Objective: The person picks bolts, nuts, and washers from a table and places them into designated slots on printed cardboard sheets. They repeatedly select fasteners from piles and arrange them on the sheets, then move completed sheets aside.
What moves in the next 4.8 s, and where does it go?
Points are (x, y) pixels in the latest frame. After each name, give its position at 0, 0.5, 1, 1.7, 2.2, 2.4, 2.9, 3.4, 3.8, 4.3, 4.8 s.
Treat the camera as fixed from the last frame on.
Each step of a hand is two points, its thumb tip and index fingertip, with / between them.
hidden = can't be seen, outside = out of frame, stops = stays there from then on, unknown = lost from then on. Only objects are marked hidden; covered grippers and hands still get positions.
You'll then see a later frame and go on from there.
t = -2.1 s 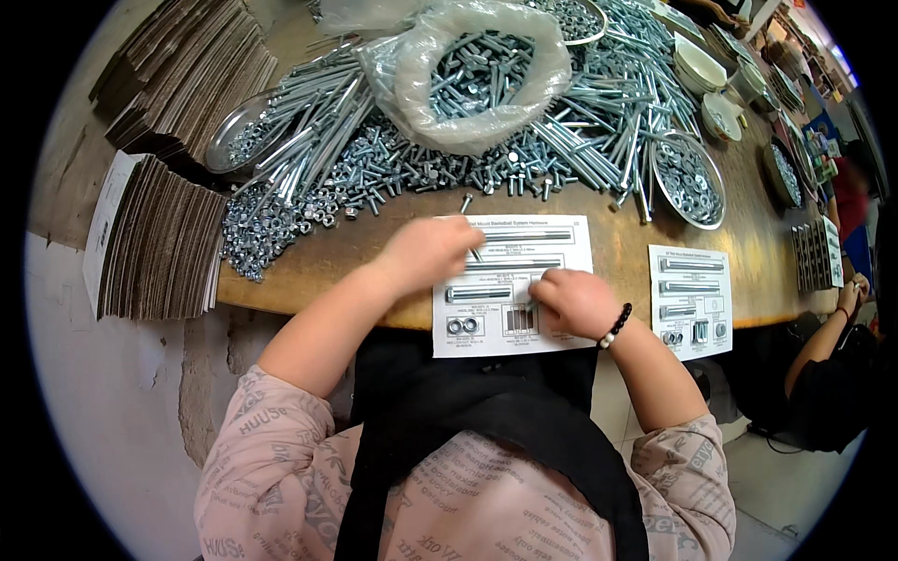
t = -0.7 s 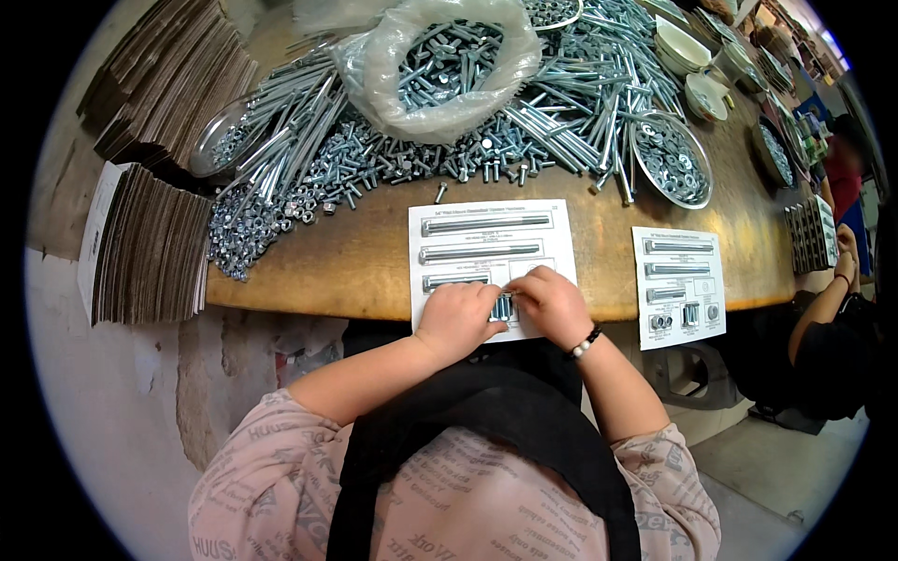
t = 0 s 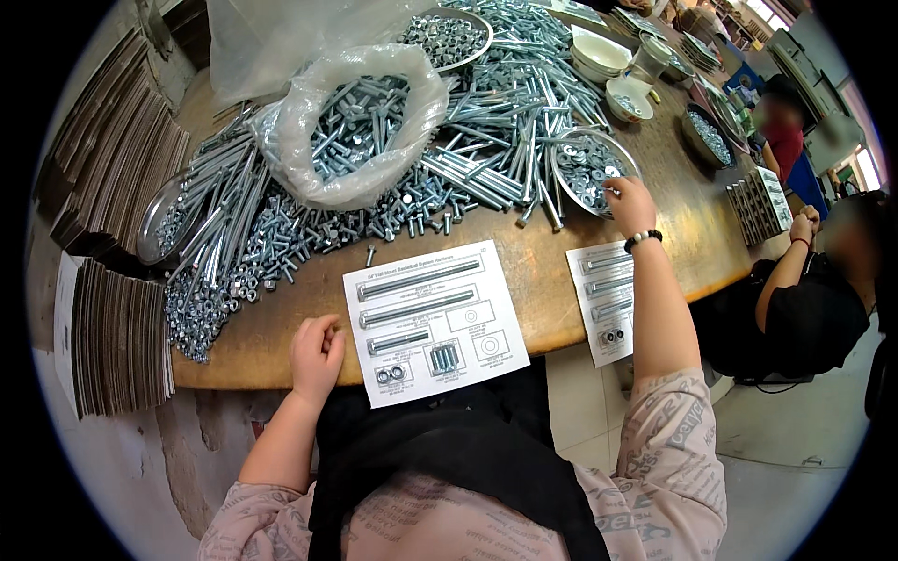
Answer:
printed cardboard sheet: (434, 323) (434, 323) (434, 323) (434, 323) (434, 323) (434, 323) (434, 323) (437, 323) (491, 322) (525, 318) (598, 302)
printed cardboard sheet with fasteners: (609, 302) (609, 302) (609, 302) (609, 302) (609, 302) (609, 302) (609, 302) (609, 302) (609, 302) (609, 302) (699, 281)
stack of steel washers: hidden (581, 176) (544, 210) (446, 325) (465, 324) (492, 342) (492, 347) (670, 324) stops
left hand: (340, 334)/(336, 322) (341, 333)/(342, 324) (367, 327)/(364, 304) (445, 336)/(454, 301) (465, 337)/(478, 307) (483, 348)/(494, 331) (481, 353)/(493, 330) (354, 336)/(356, 307) (409, 323)/(412, 296) (449, 325)/(449, 300) (554, 310)/(543, 286)
right hand: (608, 189)/(607, 185) (572, 187)/(579, 180) (546, 208)/(539, 201) (457, 313)/(430, 305) (541, 282)/(530, 274) (550, 289)/(541, 281) (534, 296)/(529, 287) (520, 355)/(519, 338) (555, 356)/(560, 343) (609, 348)/(615, 333) (654, 347)/(656, 337)

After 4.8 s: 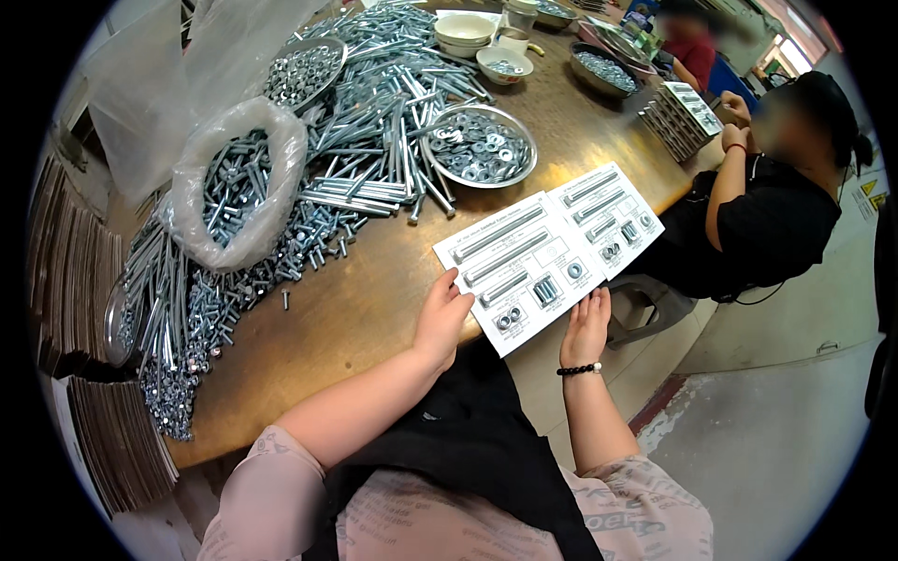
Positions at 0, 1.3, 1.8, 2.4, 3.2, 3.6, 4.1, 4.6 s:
printed cardboard sheet: (519, 272) (546, 253) stops
printed cardboard sheet with fasteners: (608, 219) (486, 424) (486, 424) (486, 424) hidden hidden hidden hidden
right hand: (599, 297)/(602, 287) (413, 312)/(404, 307) (403, 325)/(395, 321) (397, 325)/(389, 321) (447, 301)/(427, 275) (433, 304)/(432, 270) (379, 211)/(391, 201) (388, 197)/(390, 190)

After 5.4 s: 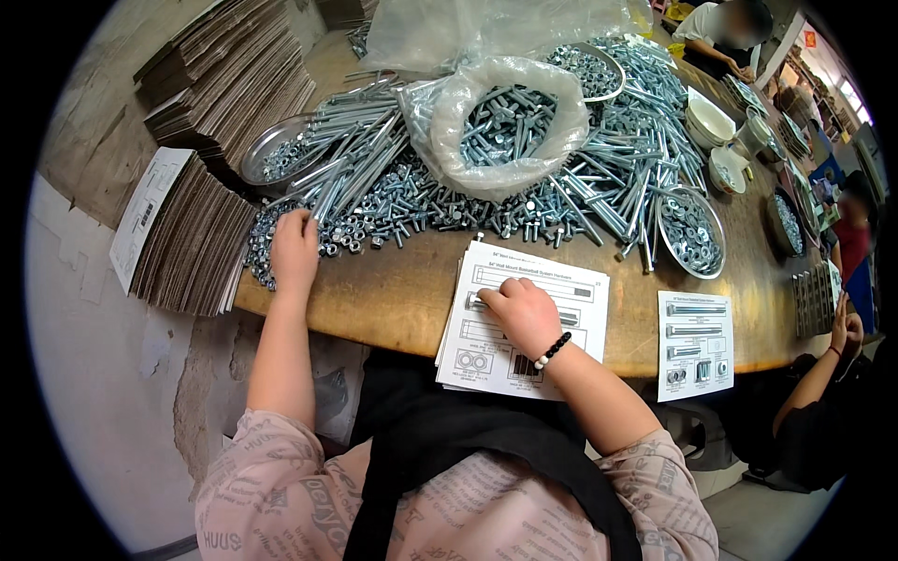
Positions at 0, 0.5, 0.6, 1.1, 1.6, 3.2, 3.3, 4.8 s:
long hex bolt: (317, 199) (545, 278) (548, 285) (536, 283) stops
medium-length hex bolt: (505, 307) (527, 311) stops
left hand: (313, 221)/(308, 215) (520, 283)/(523, 271) (527, 287)/(529, 276) (469, 281)/(474, 265) (464, 311)/(470, 295) (504, 343)/(511, 333) (505, 344)/(511, 333) (393, 269)/(389, 264)
right hand: (494, 309)/(490, 298) (600, 292)/(597, 284) (604, 297)/(603, 287) (594, 300)/(594, 294) (577, 324)/(580, 314) (613, 309)/(611, 305) stops

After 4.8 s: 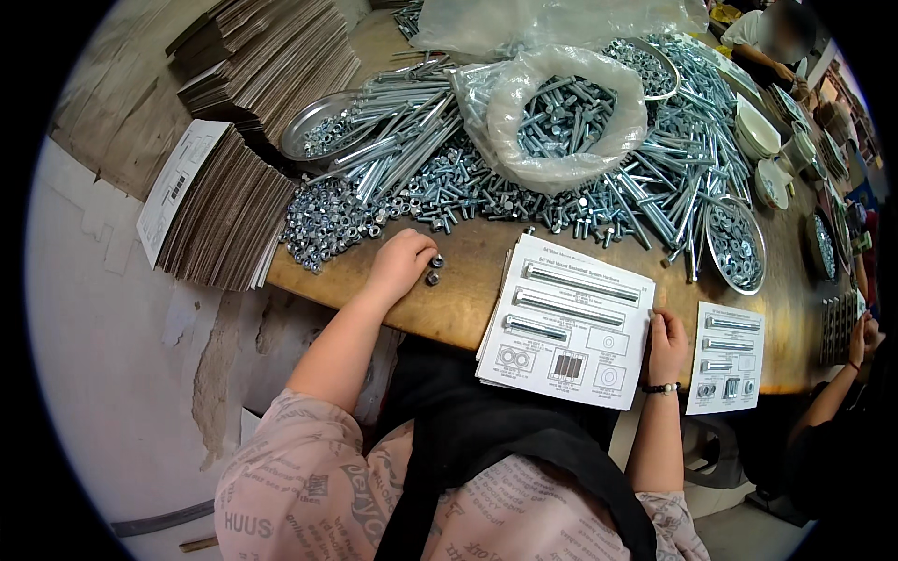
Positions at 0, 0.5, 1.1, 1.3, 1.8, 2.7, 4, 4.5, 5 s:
pair of hex nuts: (434, 271) (427, 270) (504, 326) (514, 357) stops
bunch of small bolts: hidden hidden hidden hidden hidden (572, 207) (571, 361) (576, 363) (567, 362)
left hand: (435, 255)/(431, 250) (431, 286)/(430, 256) (497, 333)/(504, 313) (512, 368)/(522, 348) (502, 327)/(507, 312) (562, 228)/(561, 220) (558, 360)/(573, 350) (559, 356)/(573, 344) (543, 364)/(557, 338)

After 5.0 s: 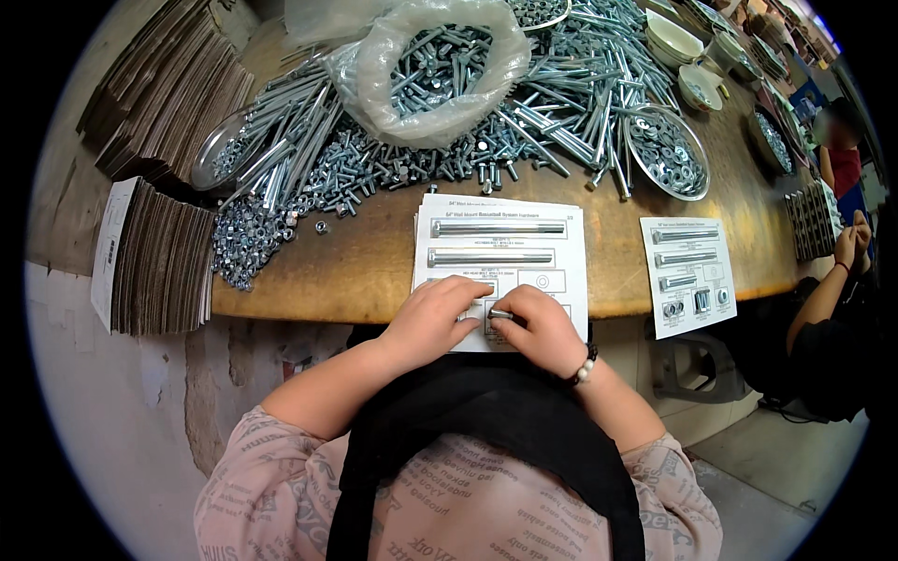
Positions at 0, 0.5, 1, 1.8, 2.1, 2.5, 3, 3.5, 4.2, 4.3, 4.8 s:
bunch of small bolts: (500, 314) (504, 309) (506, 313) (508, 316) (519, 311) stops
stack of steel washers: hidden hidden hidden hidden hidden (687, 166) (668, 166) (571, 225) (539, 267) (554, 271) (569, 318)
left hand: (478, 321)/(485, 291) (483, 319)/(498, 283) (488, 336)/(505, 296) (503, 336)/(515, 299) (497, 330)/(502, 289) (426, 276)/(423, 252) (420, 278)/(417, 256) (521, 282)/(537, 224) (514, 297)/(532, 252) (517, 295)/(538, 255) (541, 323)/(560, 310)
right hand: (497, 327)/(495, 312) (504, 322)/(514, 302) (527, 309)/(527, 299) (526, 309)/(522, 299) (580, 263)/(579, 246) (678, 175)/(677, 170) (655, 177)/(657, 169) (568, 242)/(545, 234) (611, 209)/(602, 206) (660, 172)/(669, 158) (642, 255)/(645, 239)

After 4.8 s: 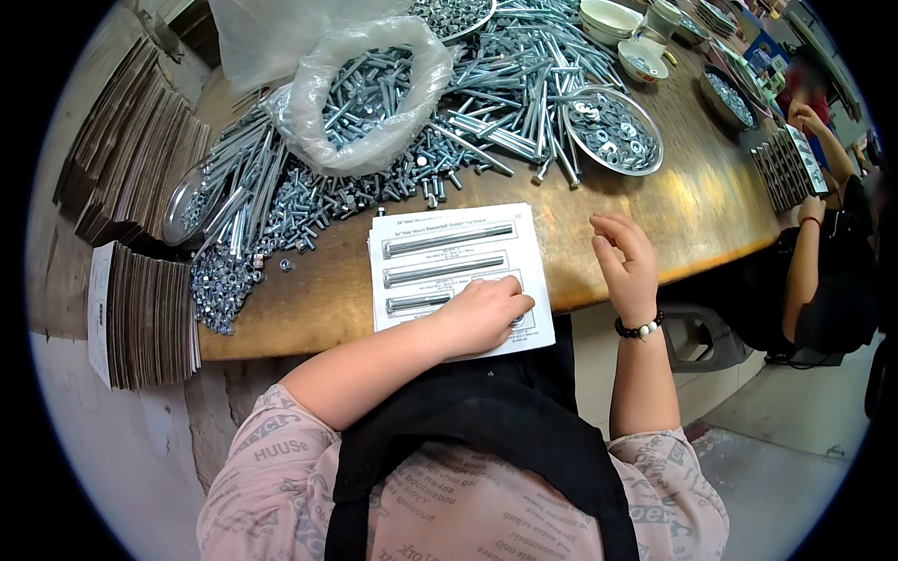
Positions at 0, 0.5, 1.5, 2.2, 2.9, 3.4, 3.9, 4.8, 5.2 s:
printed cardboard sheet: (463, 286) (463, 286) (462, 289) (486, 290) (513, 290) (587, 282) (660, 266) (680, 239) (675, 236)
left hand: (506, 324)/(524, 308) (481, 314)/(491, 286) (373, 282)/(374, 263) (393, 269)/(401, 253) (423, 279)/(425, 265) (513, 297)/(520, 268) (505, 369)/(534, 325) (434, 207)/(445, 191) (432, 202)/(439, 195)
right hand: (595, 239)/(595, 223) (560, 282)/(559, 270) (550, 338)/(561, 335) (582, 331)/(584, 322) (607, 319)/(603, 307) (646, 313)/(636, 294) (704, 292)/(692, 273) (717, 247)/(715, 238) (486, 177)/(489, 169)

